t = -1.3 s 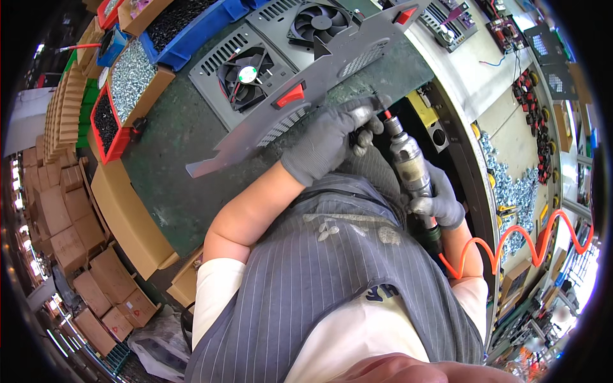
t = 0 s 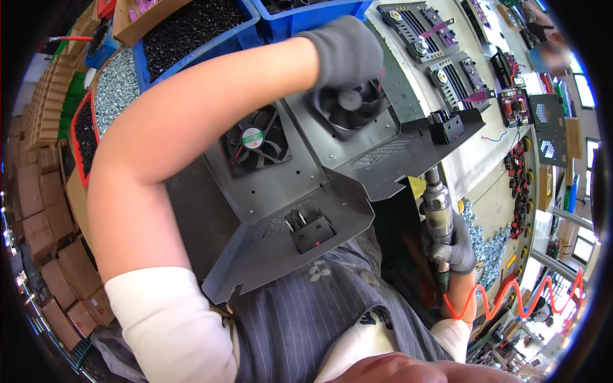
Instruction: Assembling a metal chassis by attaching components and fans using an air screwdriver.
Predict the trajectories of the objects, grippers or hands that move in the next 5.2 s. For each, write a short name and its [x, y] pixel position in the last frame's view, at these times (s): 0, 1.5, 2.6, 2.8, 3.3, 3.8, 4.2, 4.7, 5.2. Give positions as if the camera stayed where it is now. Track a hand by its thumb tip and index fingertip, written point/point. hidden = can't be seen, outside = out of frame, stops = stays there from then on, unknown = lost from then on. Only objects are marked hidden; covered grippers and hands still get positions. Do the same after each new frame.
air screwdriver: [438, 213] [450, 224] [405, 248] [406, 249] [439, 253] [391, 243] [390, 245] [391, 242] [401, 260]
gray metal chassis panel with red switch: [383, 148] [383, 148] [383, 148] [383, 148] [384, 128] [363, 128] [369, 135] [384, 149] [436, 166]
black cooling fan: [350, 101] [399, 146] hidden hidden hidden hidden hidden hidden hidden
left hand: [358, 74]/[353, 68] [401, 143]/[387, 139] [372, 91]/[392, 113] [389, 112]/[395, 118] [341, 138]/[337, 119] [303, 146]/[305, 128] [305, 143]/[302, 124] [310, 120]/[311, 104] [332, 79]/[347, 87]
right hand: [437, 255]/[427, 211] [443, 254]/[436, 212] [396, 306]/[385, 238] [395, 307]/[388, 246] [432, 304]/[417, 242] [394, 286]/[379, 238] [395, 289]/[374, 236] [389, 285]/[377, 240] [398, 316]/[391, 254]

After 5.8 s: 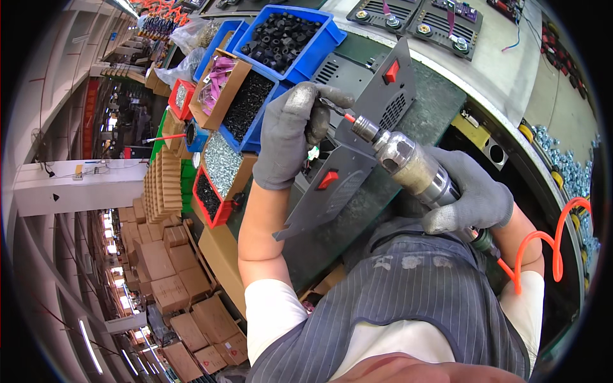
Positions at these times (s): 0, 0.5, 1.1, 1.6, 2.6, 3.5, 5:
air screwdriver: [416, 172] [420, 176] [443, 195] [433, 185] [431, 161] [435, 161] [460, 162]
gray metal chassis panel with red switch: [375, 94] [375, 94] [364, 104] [363, 107] [379, 99] [379, 99] [365, 104]
left hand: [302, 82]/[342, 98] [318, 79]/[349, 102] [344, 134]/[345, 121] [345, 125]/[348, 108] [325, 62]/[357, 84] [339, 66]/[367, 72] [381, 94]/[378, 86]
right hand: [430, 230]/[408, 175] [433, 232]/[414, 177] [444, 221]/[438, 196] [435, 211]/[429, 192] [440, 212]/[417, 155] [447, 211]/[422, 164] [461, 187]/[456, 161]

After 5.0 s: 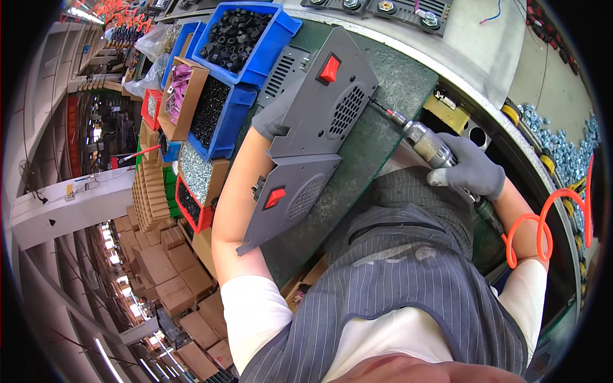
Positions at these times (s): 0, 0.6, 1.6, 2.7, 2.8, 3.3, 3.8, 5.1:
air screwdriver: [433, 153] [431, 138] [409, 235] [397, 223] [393, 219] [404, 185] [413, 194] [410, 194]
gray metal chassis panel with red switch: [324, 98] [321, 93] [344, 75] stops
black cooling fan: hidden hidden [268, 163] [268, 163] [268, 163] [268, 163] [275, 156] [306, 186]
left hand: [337, 87]/[335, 77] [330, 74]/[330, 66] [328, 187]/[355, 184] [325, 232]/[321, 229] [310, 225]/[303, 217] [275, 188]/[270, 177] [274, 174]/[270, 166] [300, 163]/[315, 159]
right hand: [434, 182]/[430, 150] [433, 164]/[426, 143] [415, 274]/[408, 226] [399, 266]/[391, 213] [396, 261]/[389, 209] [410, 232]/[408, 182] [415, 245]/[415, 191] [406, 240]/[412, 189]

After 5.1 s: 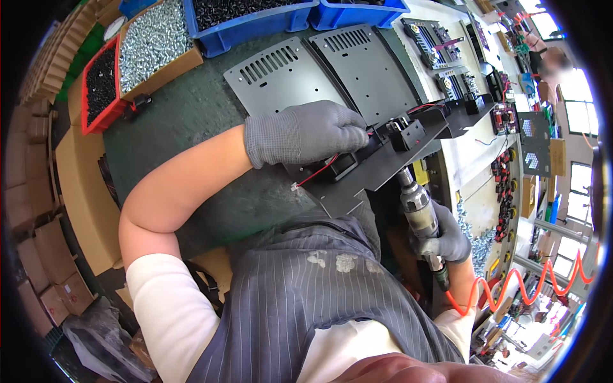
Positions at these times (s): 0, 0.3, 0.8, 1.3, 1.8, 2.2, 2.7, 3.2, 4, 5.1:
air screwdriver: [421, 218] [418, 214] [361, 243] [333, 245] [337, 250] [365, 240] [351, 233] [350, 228] [339, 244] [374, 249]
gray metal chassis panel with red switch: [330, 153] [330, 153] [330, 153] [330, 153] [330, 153] [321, 139] [311, 139] [307, 138] [320, 128] [330, 130]
left hand: [364, 138]/[355, 140] [360, 133]/[351, 133] [250, 126]/[265, 114] [256, 178]/[278, 171] [284, 199]/[286, 192] [309, 184]/[294, 164] [302, 181]/[299, 164] [301, 182]/[300, 167] [257, 169]/[269, 154] [280, 142]/[289, 135]
right hand: [421, 252]/[408, 213] [419, 255]/[405, 205] [366, 275]/[352, 236] [335, 281]/[321, 240] [341, 285]/[334, 241] [359, 269]/[355, 232] [353, 263]/[344, 227] [350, 258]/[344, 227] [340, 278]/[329, 237] [375, 287]/[364, 241]

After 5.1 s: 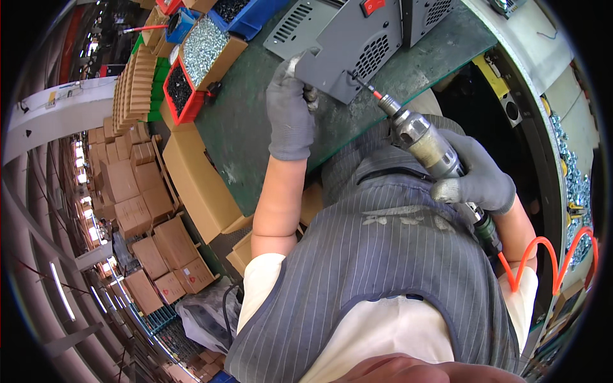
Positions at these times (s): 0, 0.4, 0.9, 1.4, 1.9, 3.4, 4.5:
air screwdriver: [429, 148] [422, 143] [418, 168] [416, 172] [440, 163] [449, 138] [528, 110]
left hand: [299, 66]/[311, 60] [312, 65]/[324, 64] [310, 112]/[325, 102] [331, 112]/[355, 114] [366, 134]/[370, 133] outside [232, 10]/outside
right hand: [436, 197]/[421, 146] [425, 185]/[413, 144] [420, 209]/[411, 165] [420, 213]/[406, 169] [449, 199]/[434, 157] [454, 166]/[446, 133] [517, 144]/[502, 142]

